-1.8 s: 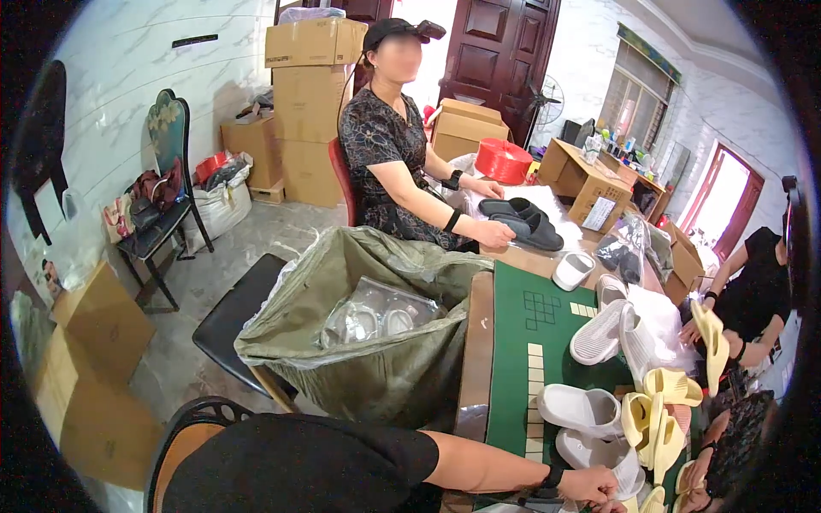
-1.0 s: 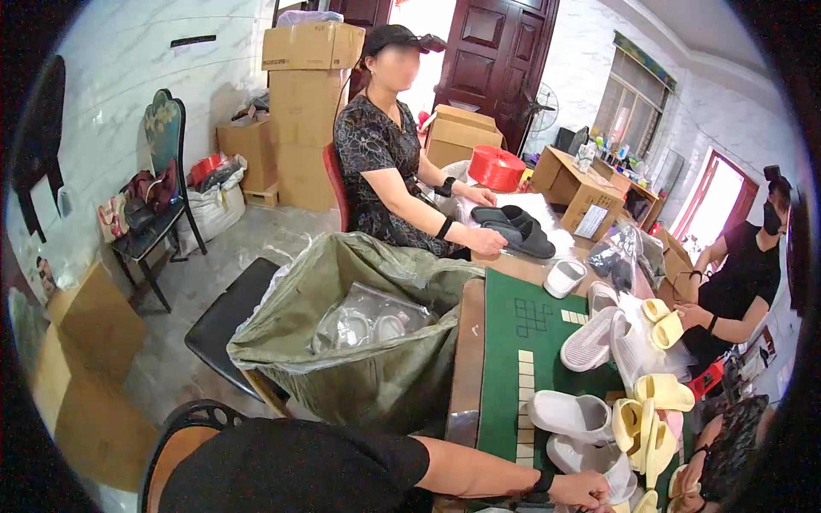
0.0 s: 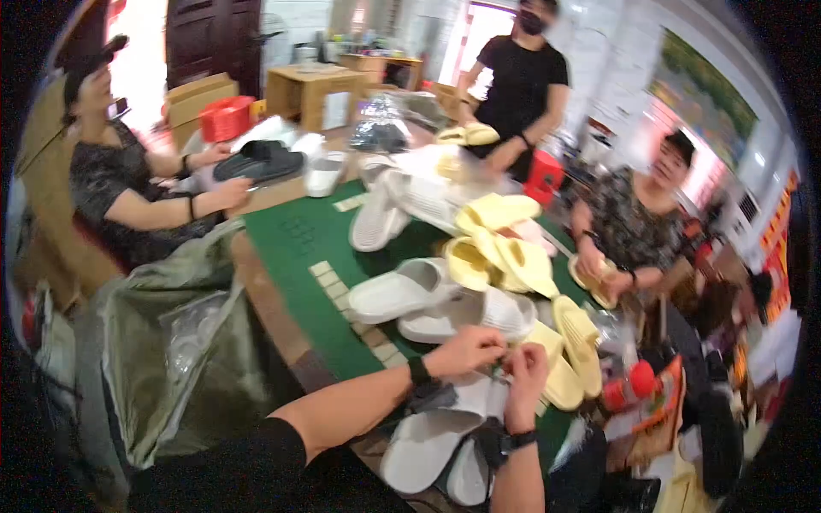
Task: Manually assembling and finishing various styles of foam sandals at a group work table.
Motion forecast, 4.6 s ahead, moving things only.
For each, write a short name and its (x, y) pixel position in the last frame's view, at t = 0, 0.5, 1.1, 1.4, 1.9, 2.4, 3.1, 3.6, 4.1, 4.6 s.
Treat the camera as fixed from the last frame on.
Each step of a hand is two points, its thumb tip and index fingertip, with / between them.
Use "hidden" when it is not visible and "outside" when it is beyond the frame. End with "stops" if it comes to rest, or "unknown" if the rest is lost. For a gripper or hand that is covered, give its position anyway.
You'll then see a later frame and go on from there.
left hand: (503, 350)/(501, 353) (508, 357)/(507, 360) (516, 345)/(512, 345) (527, 347)/(522, 344) (524, 349)/(520, 350) (532, 351)/(529, 355) (509, 357)/(508, 360) (498, 359)/(499, 360) (500, 358)/(500, 358) (503, 354)/(503, 357)
right hand: (517, 351)/(518, 354) (517, 357)/(518, 359) (523, 343)/(522, 346) (529, 346)/(529, 351) (528, 343)/(527, 353) (534, 345)/(535, 354) (513, 355)/(517, 357) (507, 356)/(505, 357) (517, 354)/(519, 357) (513, 355)/(514, 358)

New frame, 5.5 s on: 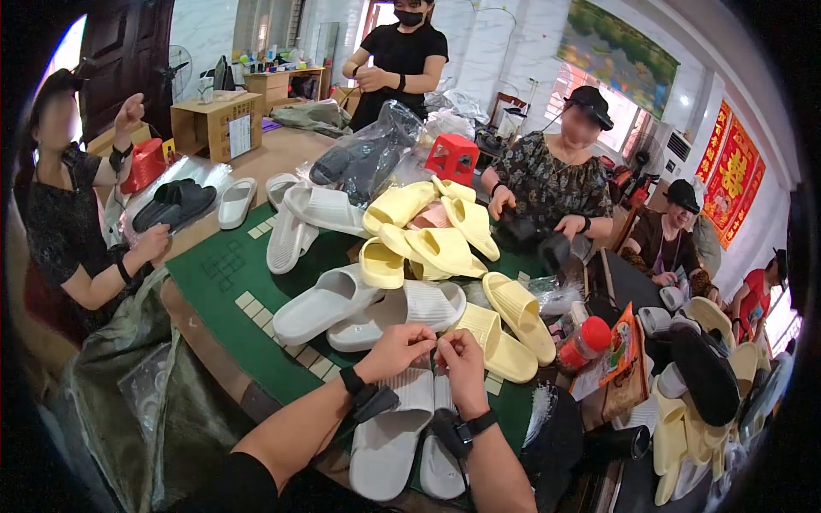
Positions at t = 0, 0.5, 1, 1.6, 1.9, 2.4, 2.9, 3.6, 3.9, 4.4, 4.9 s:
left hand: (433, 343)/(434, 345) (446, 340)/(445, 342) (445, 336)/(442, 339) (447, 336)/(442, 337) (445, 335)/(443, 337) (447, 334)/(442, 338) (445, 337)/(441, 339) (445, 335)/(440, 339) (446, 337)/(440, 340) (440, 338)/(438, 341) (434, 343)/(436, 345)
right hand: (441, 341)/(443, 342) (453, 336)/(455, 340) (454, 331)/(453, 337) (458, 328)/(459, 337) (455, 331)/(455, 339) (457, 329)/(458, 336) (453, 331)/(455, 337) (455, 330)/(455, 338) (456, 330)/(458, 338) (451, 334)/(456, 341) (444, 339)/(446, 343)

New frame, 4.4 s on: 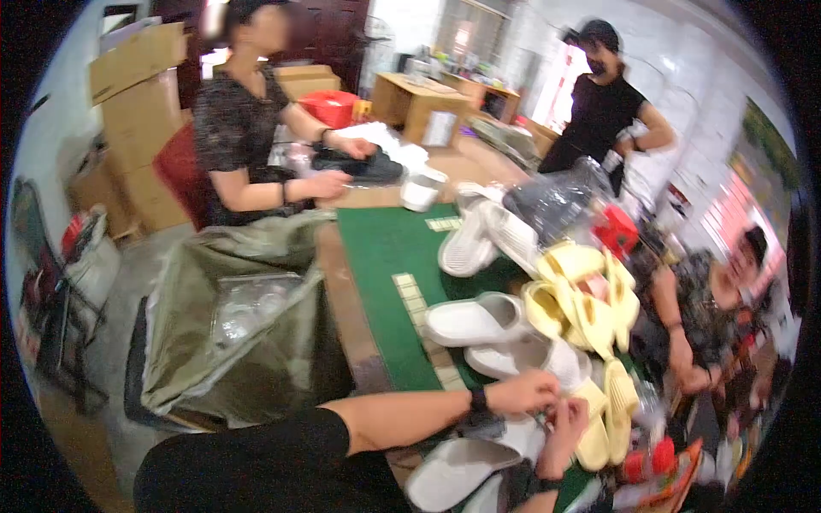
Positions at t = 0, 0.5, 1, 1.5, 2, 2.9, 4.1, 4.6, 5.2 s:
pair of white foam slides: (477, 468) (477, 468) (477, 468) (477, 468) (477, 468) (477, 468) (477, 468) (477, 468) (500, 462)
left hand: (554, 399)/(550, 400) (548, 400)/(547, 403) (548, 398)/(546, 401) (548, 398)/(546, 400) (549, 400)/(547, 402) (542, 379)/(540, 382) (388, 78)/(434, 67) (599, 398)/(603, 369) (529, 445)/(536, 418)
right hand: (563, 400)/(563, 407) (558, 401)/(557, 405) (556, 399)/(556, 402) (556, 399)/(555, 403) (557, 399)/(556, 401) (551, 384)/(549, 387) outside outside outside

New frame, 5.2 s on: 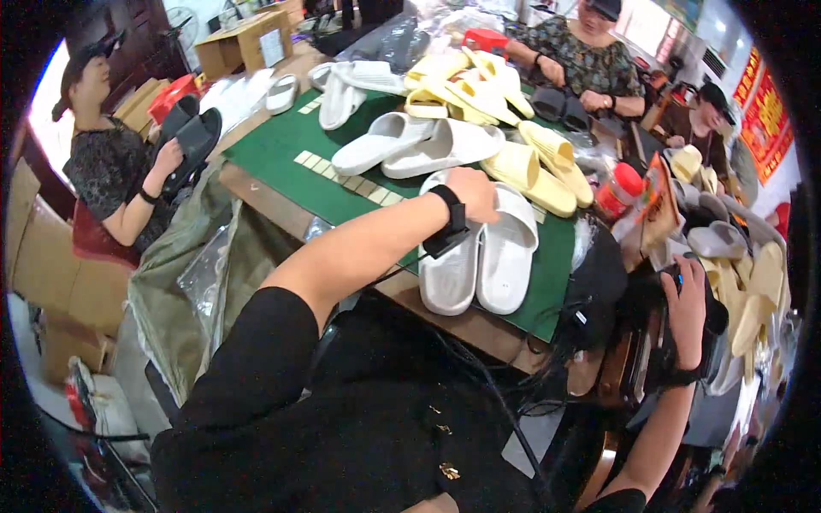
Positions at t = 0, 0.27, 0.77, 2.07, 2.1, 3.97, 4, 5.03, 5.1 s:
pair of white foam slides: (477, 246) (477, 243) (412, 100) (344, 128) stops
black foam slide: (699, 314) (691, 307) (689, 312) (697, 318) (700, 322) (445, 229) stops
black foam slide with size sticker: hidden hidden hidden (681, 383) (683, 385) (507, 261) (506, 261) (500, 255) (500, 255)
left hand: (491, 219)/(480, 196) (489, 218)/(483, 197) (408, 70)/(392, 51) (636, 360)/(653, 348) (645, 360)/(663, 348) (475, 260)/(487, 216) (474, 262)/(485, 219) (444, 273)/(429, 276) (440, 274)/(425, 278)
right hand: (669, 277)/(680, 254) (668, 287)/(684, 260) (667, 328)/(686, 303) (647, 401)/(637, 396) (666, 416)/(660, 406) (573, 209)/(559, 207) (583, 208)/(567, 207) (503, 281)/(504, 269) (505, 281)/(503, 274)

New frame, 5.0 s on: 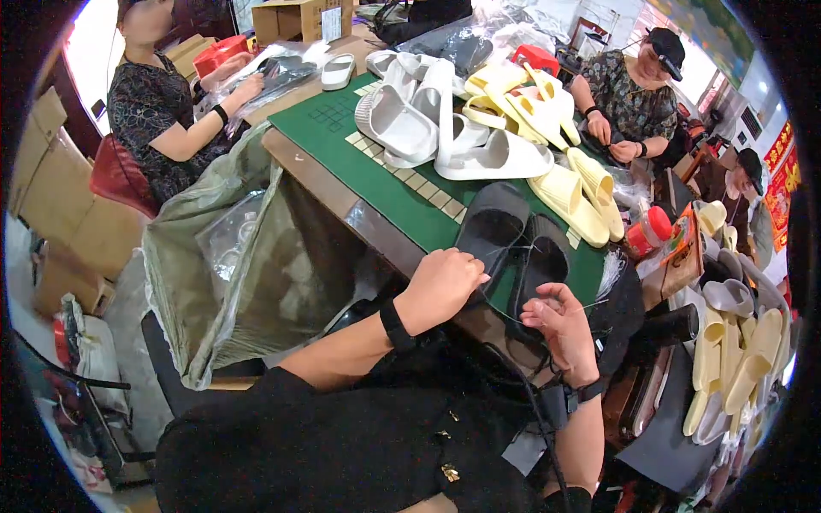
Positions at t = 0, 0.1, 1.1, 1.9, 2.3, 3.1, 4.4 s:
thin plastic tie: (516, 314) (514, 314) (543, 278) (523, 245) (526, 242) hidden hidden
left hand: (485, 279)/(469, 280) (481, 280)/(465, 281) (464, 280)/(456, 277) (496, 243)/(496, 239) (491, 249)/(510, 234) (531, 264)/(508, 243) (530, 275)/(517, 245)
right hand: (538, 298)/(540, 287) (540, 299)/(538, 292) (546, 292)/(542, 313) (539, 260)/(553, 269) (540, 259)/(551, 265) (543, 268)/(545, 254) (536, 273)/(535, 261)

